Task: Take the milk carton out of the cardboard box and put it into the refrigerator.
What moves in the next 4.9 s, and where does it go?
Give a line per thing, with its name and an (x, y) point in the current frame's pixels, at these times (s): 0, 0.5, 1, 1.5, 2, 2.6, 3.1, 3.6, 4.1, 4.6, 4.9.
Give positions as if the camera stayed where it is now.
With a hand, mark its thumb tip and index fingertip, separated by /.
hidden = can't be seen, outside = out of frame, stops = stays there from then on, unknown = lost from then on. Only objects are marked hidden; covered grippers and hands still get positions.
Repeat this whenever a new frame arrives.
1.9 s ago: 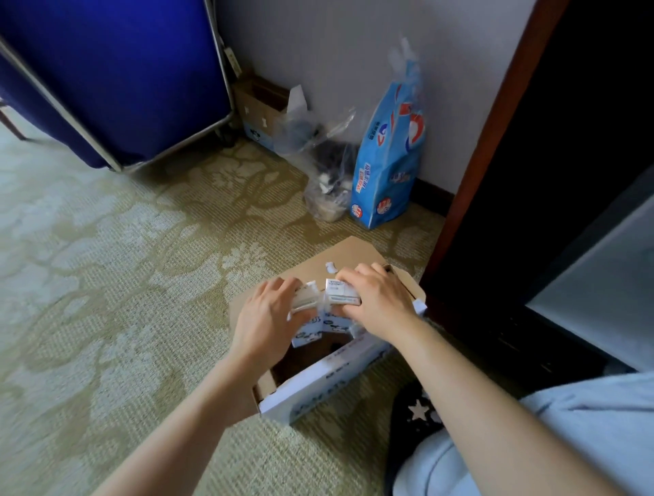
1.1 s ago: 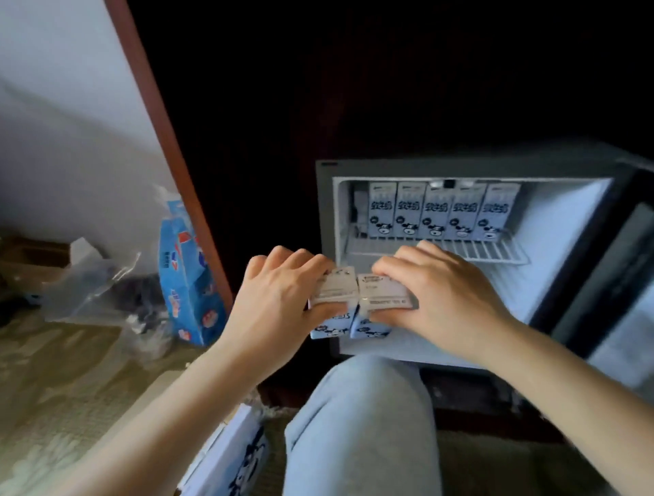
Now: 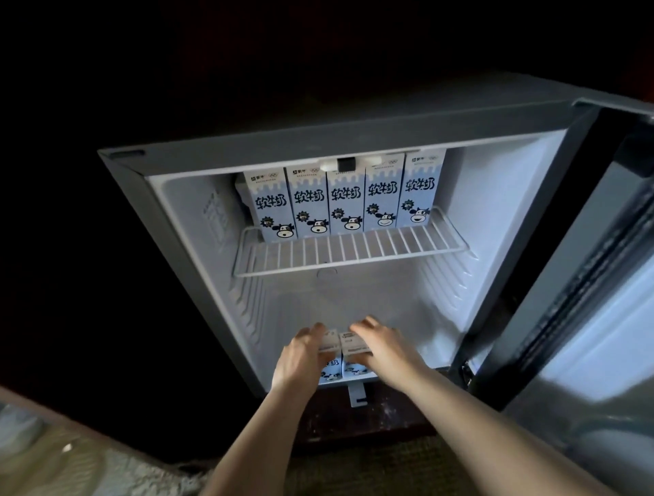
blue and white milk carton: (329, 357) (323, 348) (319, 316) (319, 299) stops
blue and white milk carton: (355, 354) (354, 343) (346, 313) (345, 296) stops
left hand: (333, 352)/(328, 333) (328, 361)/(314, 334) (320, 329)/(317, 313) (320, 309)/(318, 298) (325, 340)/(315, 332) (247, 356)/(235, 351) outside outside outside outside outside
right hand: (347, 358)/(346, 331) (348, 355)/(355, 319) (345, 324)/(347, 310) (345, 305)/(345, 294) (340, 338)/(351, 317) (263, 362)/(272, 366) outside outside outside outside outside

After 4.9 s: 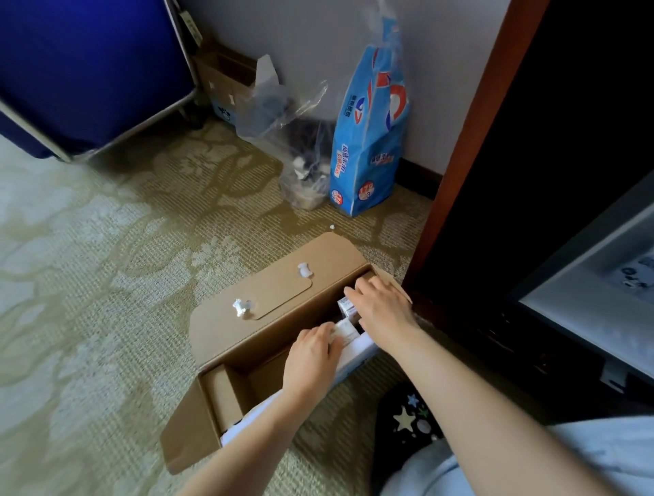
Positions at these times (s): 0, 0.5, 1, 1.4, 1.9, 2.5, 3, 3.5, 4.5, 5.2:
blue and white milk carton: (344, 332) (342, 326) (338, 327) (337, 325) (342, 279) outside outside outside outside outside
blue and white milk carton: (348, 308) (347, 309) (345, 307) (347, 307) (373, 272) outside outside outside outside outside
left hand: (339, 331)/(336, 314) (335, 328)/(335, 312) (341, 318)/(334, 294) (347, 323)/(333, 307) (351, 283)/(338, 248) outside outside outside outside outside
right hand: (358, 307)/(347, 287) (357, 298)/(349, 286) (356, 297)/(349, 284) (361, 295)/(349, 284) (384, 279)/(383, 253) outside outside outside outside outside

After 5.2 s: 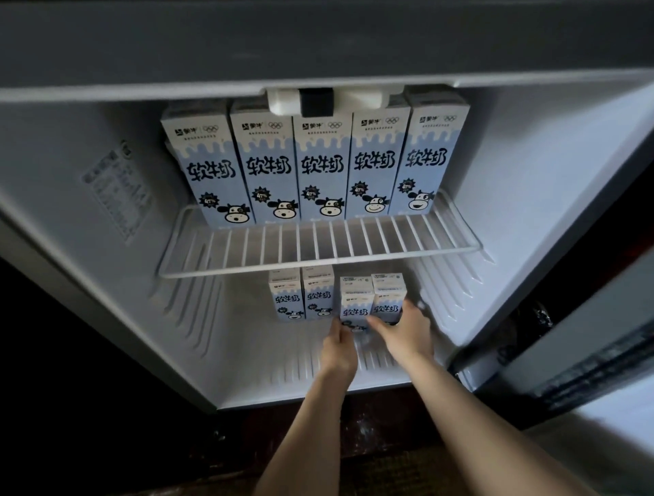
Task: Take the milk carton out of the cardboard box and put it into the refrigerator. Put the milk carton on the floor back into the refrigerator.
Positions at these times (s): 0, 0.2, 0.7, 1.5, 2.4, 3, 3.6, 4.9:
blue and white milk carton: (356, 303) (355, 292) (348, 288) (342, 291) stops
blue and white milk carton: (388, 298) (386, 287) (378, 284) (373, 288) stops
left hand: (343, 327)/(340, 313) (352, 318)/(335, 304) (350, 306)/(336, 300) (343, 317)/(343, 322) outside outside outside outside
right hand: (366, 314)/(389, 305) (364, 304)/(384, 295) (358, 294)/(374, 279) (369, 312)/(378, 319) outside outside outside outside

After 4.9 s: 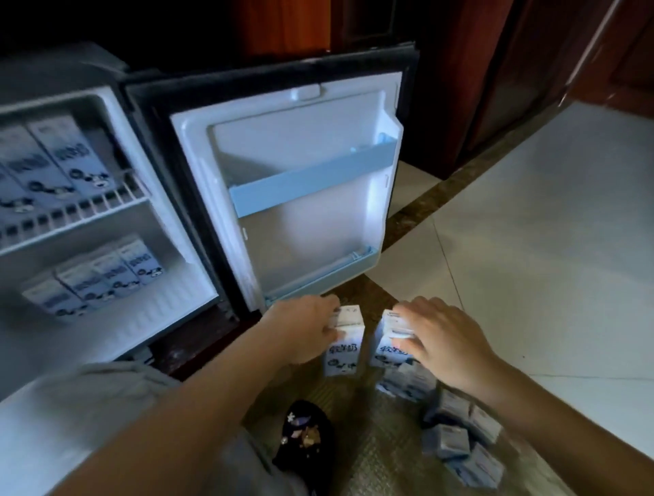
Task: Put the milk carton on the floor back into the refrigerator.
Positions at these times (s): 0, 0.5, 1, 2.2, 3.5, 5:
blue and white milk carton: (344, 340) (85, 219) outside outside outside outside
blue and white milk carton: (391, 339) (195, 223) outside outside outside outside
left hand: (345, 326)/(341, 310) (73, 203)/(66, 170) outside outside outside (400, 381)/(395, 359)
right hand: (388, 329)/(383, 298) (205, 213)/(201, 173) outside outside outside/(31, 253) (421, 378)/(431, 372)

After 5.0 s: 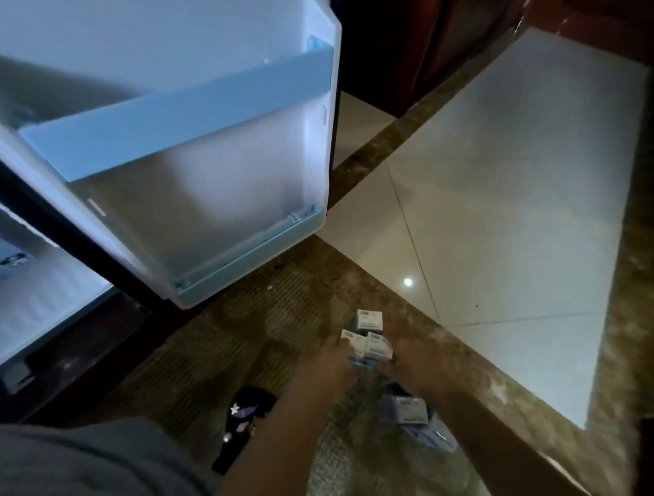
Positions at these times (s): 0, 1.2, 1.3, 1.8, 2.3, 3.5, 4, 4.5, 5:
blue and white milk carton: (354, 346) (341, 364) (334, 374) (252, 356) outside outside outside outside outside
blue and white milk carton: (377, 349) (367, 360) (363, 359) (318, 329) outside outside outside outside outside
left hand: (354, 364)/(347, 336) (341, 364)/(335, 335) (335, 364)/(331, 336) (282, 325)/(274, 292) outside outside outside outside outside
right hand: (377, 354)/(388, 344) (370, 354)/(380, 338) (363, 349)/(372, 332) (314, 316)/(325, 278) outside outside outside outside outside

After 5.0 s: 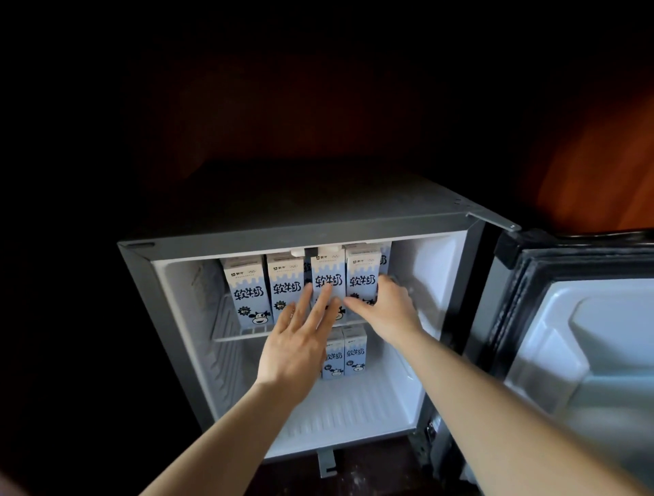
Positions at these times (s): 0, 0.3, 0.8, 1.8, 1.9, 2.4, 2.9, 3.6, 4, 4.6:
left hand: (321, 349)/(333, 295) (316, 343)/(323, 301) (310, 347)/(319, 310) (327, 346)/(327, 318) (340, 338)/(343, 304) (461, 380)/(445, 375) outside outside outside outside
right hand: (343, 295)/(364, 286) (336, 298)/(361, 289) (334, 299)/(361, 289) (355, 301)/(369, 303) (360, 309)/(375, 315) (485, 376)/(481, 360) outside outside outside outside

